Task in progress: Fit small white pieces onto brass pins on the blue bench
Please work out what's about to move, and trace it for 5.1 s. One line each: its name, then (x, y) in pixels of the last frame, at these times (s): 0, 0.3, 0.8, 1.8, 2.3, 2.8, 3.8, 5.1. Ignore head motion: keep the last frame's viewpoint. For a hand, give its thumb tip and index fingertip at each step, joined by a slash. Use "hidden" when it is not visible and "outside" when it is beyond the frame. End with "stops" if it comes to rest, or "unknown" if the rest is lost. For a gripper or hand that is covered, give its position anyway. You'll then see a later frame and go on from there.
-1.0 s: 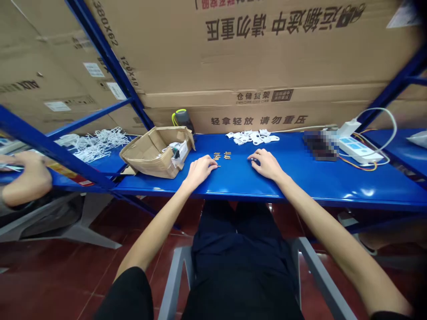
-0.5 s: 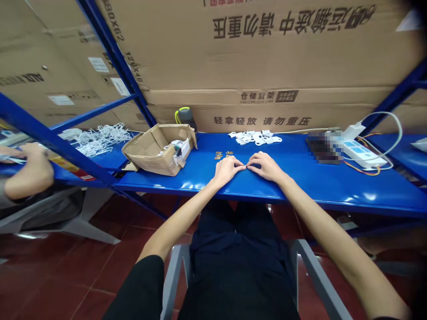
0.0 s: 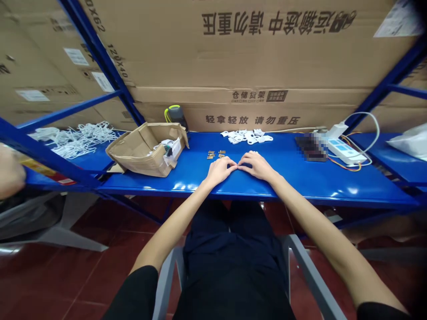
small brass pin: (238, 166) (232, 167) (209, 160) hidden hidden hidden hidden hidden
left hand: (238, 166)/(237, 167) (228, 167)/(228, 168) (207, 161)/(206, 161) (198, 181)/(202, 169) (232, 179)/(234, 167) (233, 175)/(234, 166) (225, 167)/(225, 163) (224, 167)/(225, 165)
right hand: (238, 167)/(238, 167) (240, 166)/(240, 166) (248, 159)/(245, 159) (262, 188)/(259, 173) (233, 182)/(227, 170) (237, 179)/(233, 174) (237, 181)/(235, 177) (248, 167)/(248, 169)

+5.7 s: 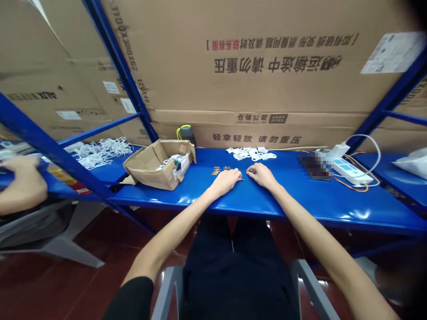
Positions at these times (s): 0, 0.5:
small brass pin: (242, 180) (240, 170)
left hand: (241, 178)/(240, 179) (238, 170)/(237, 171)

